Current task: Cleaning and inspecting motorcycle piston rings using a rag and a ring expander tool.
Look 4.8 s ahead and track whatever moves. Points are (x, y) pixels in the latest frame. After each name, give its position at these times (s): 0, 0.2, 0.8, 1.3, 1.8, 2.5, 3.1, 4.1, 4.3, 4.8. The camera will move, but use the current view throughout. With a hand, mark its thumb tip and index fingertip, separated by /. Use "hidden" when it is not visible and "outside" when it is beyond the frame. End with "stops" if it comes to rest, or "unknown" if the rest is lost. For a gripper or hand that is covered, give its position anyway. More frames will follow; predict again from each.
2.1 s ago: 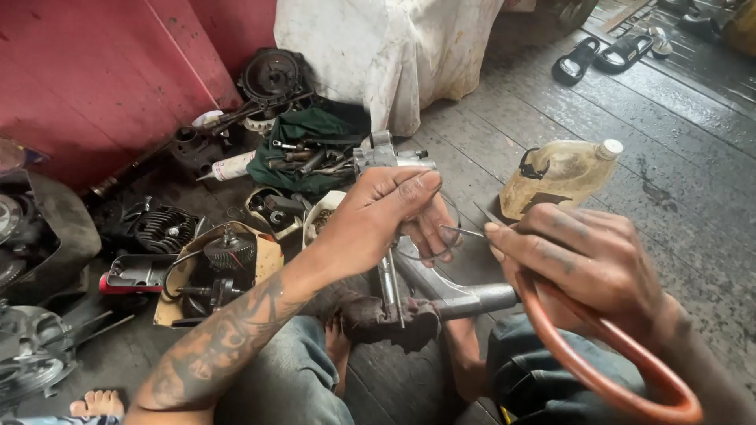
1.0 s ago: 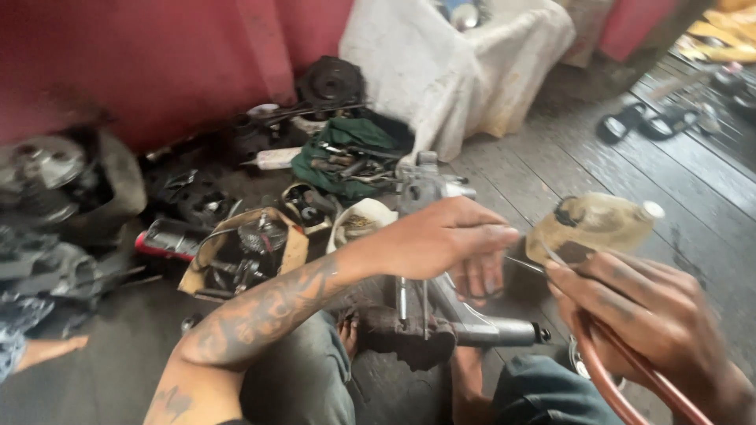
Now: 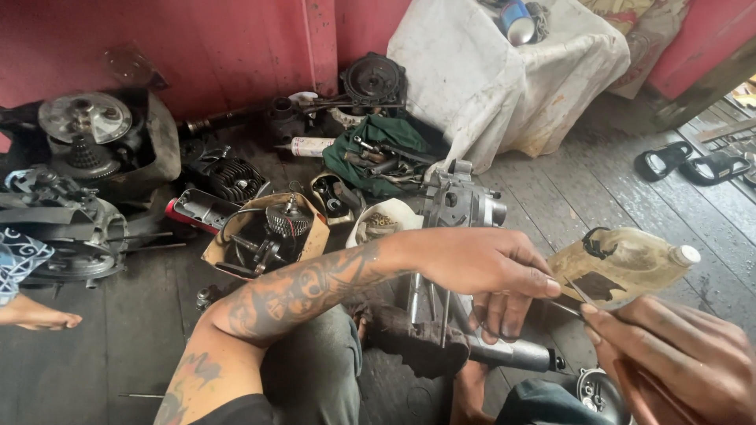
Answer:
thin metal piston ring: (510, 309) (510, 314) (510, 300) (535, 275) (566, 252) (545, 261) (537, 268) (539, 278) (534, 282) (529, 289)
large orange-handled scissors: (632, 378) (637, 385) (644, 389) (654, 400) (655, 394) (656, 387) (643, 392) (645, 402) (647, 394) (646, 404)
left hand: (548, 292)/(514, 317) (549, 299)/(536, 328) (555, 284)/(518, 315) (547, 243)/(555, 272) (569, 196)/(553, 260) (572, 205)/(531, 256) (570, 226)/(517, 255) (576, 246)/(519, 278) (570, 251)/(512, 275) (570, 259)/(504, 275)
right hand: (607, 346)/(592, 318) (612, 354)/(592, 328) (602, 348)/(591, 317) (601, 347)/(590, 328) (612, 329)/(600, 312) (618, 316)/(609, 304) (600, 324)/(592, 325) (602, 322)/(585, 314) (607, 320)/(595, 321) (586, 330)/(587, 333)

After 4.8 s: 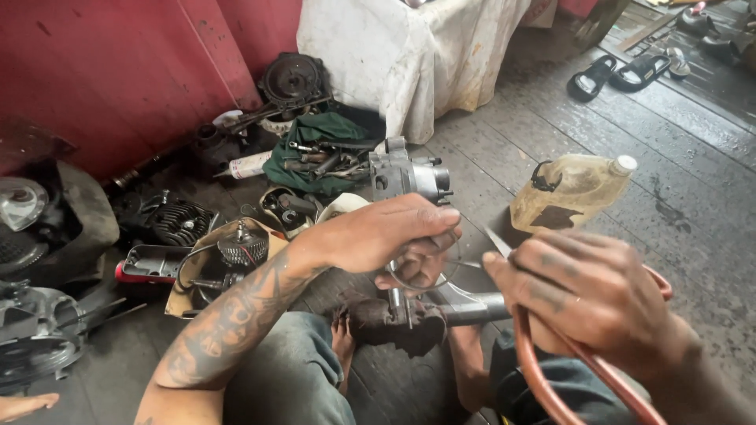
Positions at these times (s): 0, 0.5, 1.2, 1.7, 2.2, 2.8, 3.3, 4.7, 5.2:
thin metal piston ring: (424, 256) (419, 244) (427, 240) (427, 224) (437, 223) (457, 225) (442, 207) (465, 220) (468, 226)
large orange-handled scissors: (561, 328) (560, 322) (541, 336) (588, 252) (589, 267) (596, 266) (657, 252) (587, 254) (594, 279)
left hand: (450, 217)/(400, 250) (441, 204)/(400, 248) (445, 200)/(427, 256) (428, 173)/(429, 237) (431, 192)/(468, 206) (439, 228)/(496, 190) (411, 151)/(496, 215) (463, 253)/(490, 199) (455, 263)/(498, 197)
right hand: (498, 276)/(500, 279) (505, 269)/(500, 271) (476, 310)/(476, 278) (542, 258)/(533, 235) (539, 274)/(527, 251) (547, 268)/(535, 243) (612, 236)/(623, 228) (527, 256)/(522, 242) (520, 282)/(509, 262)

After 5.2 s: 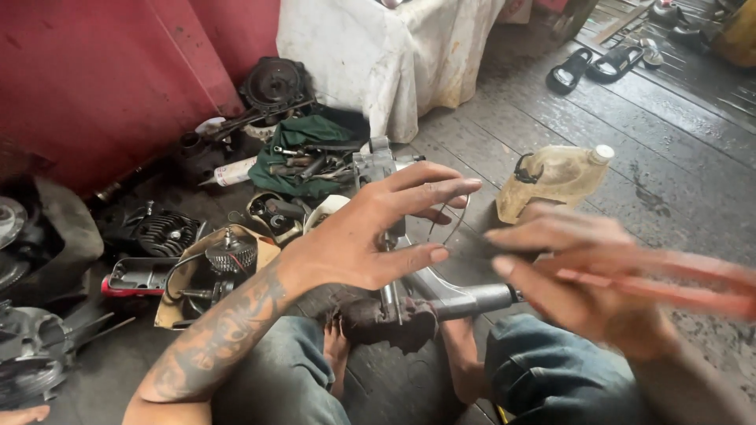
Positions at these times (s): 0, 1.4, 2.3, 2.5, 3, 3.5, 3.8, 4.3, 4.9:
thin metal piston ring: (450, 218) (451, 217) (410, 156) (411, 177) (356, 184) (380, 194) (420, 192) (415, 182) (452, 159)
large orange-handled scissors: (573, 264) (595, 290) (682, 371) hidden hidden hidden hidden hidden hidden
dirty grey rag with red stripes: (387, 322) (387, 322) (387, 322) (387, 322) (387, 322) (387, 322) (376, 345) outside (510, 267)
left hand: (439, 255)/(477, 189) (439, 252)/(477, 184) (369, 141)/(434, 125) (376, 152)/(425, 154) (321, 150)/(366, 160) (357, 161)/(391, 168) (390, 160)/(447, 174) (373, 140)/(455, 131) (397, 119)/(462, 101)
right hand: (504, 272)/(492, 252) (514, 251)/(510, 240) (684, 343)/(683, 326) (608, 408)/(609, 389) (553, 422)/(557, 402) (468, 331)/(456, 303) (440, 321)/(415, 305) (573, 304)/(530, 298) (633, 150)/(623, 168)

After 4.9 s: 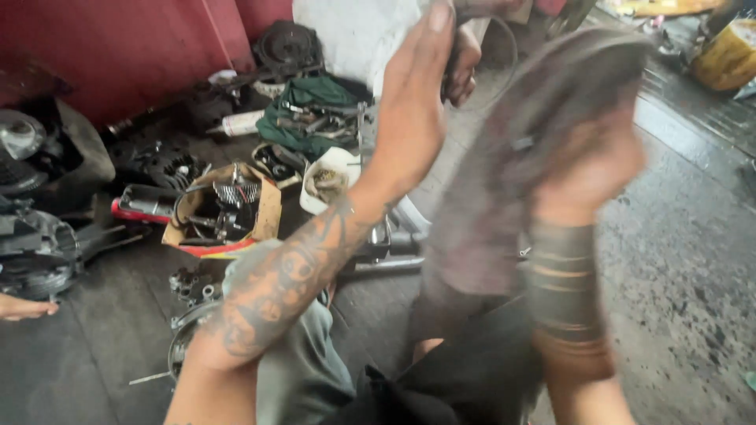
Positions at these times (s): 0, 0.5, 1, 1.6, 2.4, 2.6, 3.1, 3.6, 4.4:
thin metal piston ring: (478, 64) hidden hidden hidden (437, 117) hidden hidden hidden hidden
dirty grey rag with red stripes: (508, 171) (449, 141) (431, 157) (417, 164) (406, 190) (380, 173) (402, 185) (401, 189) (381, 175)
left hand: (442, 16)/(495, 15) (438, 73)/(457, 79) (446, 87)/(458, 104) (418, 90)/(431, 116) (431, 110)/(441, 117) (400, 95)/(411, 102) (418, 110)/(425, 118) (425, 118)/(427, 120) (404, 88)/(412, 105)
right hand: (618, 107)/(607, 121) (476, 102)/(486, 84) (466, 93)/(464, 90) (450, 87)/(449, 110) (469, 111)/(467, 112) (440, 123)/(436, 100) (458, 112)/(457, 116) (459, 114)/(457, 121) (434, 119)/(430, 107)

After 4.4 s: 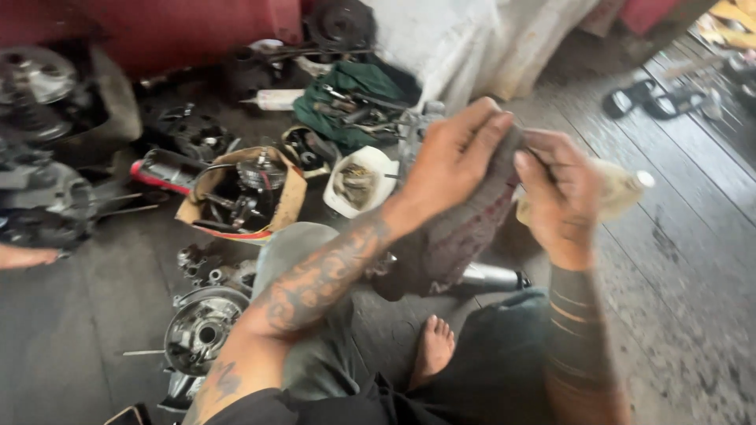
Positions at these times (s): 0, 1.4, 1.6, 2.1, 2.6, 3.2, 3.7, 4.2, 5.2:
thin metal piston ring: hidden (553, 182) (558, 184) (545, 184) (514, 161) (485, 123) (481, 119) (471, 109) (512, 141)
dirty grey rag with red stripes: (461, 224) (509, 244) (529, 242) (509, 236) (531, 245) (472, 227) (475, 220) (477, 211) (483, 211)
left hand: (501, 122)/(502, 140) (536, 165)/(538, 167) (538, 167)/(539, 171) (534, 162)/(534, 169) (506, 136)/(511, 140) (456, 100)/(458, 85) (456, 101)/(456, 84) (443, 103)/(437, 90) (479, 128)/(480, 114)
right hand: (519, 156)/(517, 141) (621, 170)/(617, 162) (652, 171)/(652, 169) (605, 170)/(610, 156) (704, 182)/(666, 182) (557, 162)/(556, 151) (556, 164)/(567, 136) (562, 158)/(571, 142) (535, 157)/(534, 146)

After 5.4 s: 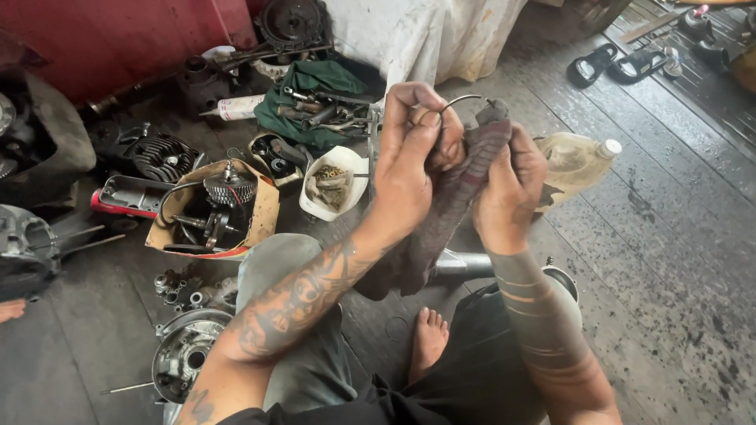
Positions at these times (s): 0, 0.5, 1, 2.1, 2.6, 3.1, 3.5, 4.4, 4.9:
thin metal piston ring: (465, 126) (468, 137) (470, 149) hidden (450, 149) (441, 137) (464, 154) (457, 145) (452, 139)
dirty grey rag with red stripes: (446, 203) (449, 220) (451, 215) (431, 220) (437, 223) (429, 222) (453, 220) (459, 219) (442, 218)
left hand: (435, 119)/(437, 102) (481, 125)/(486, 148) (462, 124)/(469, 133) (467, 122)/(463, 148) (453, 121)/(456, 136) (458, 129)/(466, 136) (474, 141)/(475, 154) (480, 135)/(477, 155) (443, 100)/(457, 141)
right hand: (502, 134)/(482, 142) (515, 142)/(503, 143) (492, 153)/(489, 147) (490, 151)/(476, 160) (479, 155)/(473, 155) (478, 161)/(472, 154) (496, 171)/(494, 168) (506, 158)/(499, 150) (491, 153)/(483, 158)

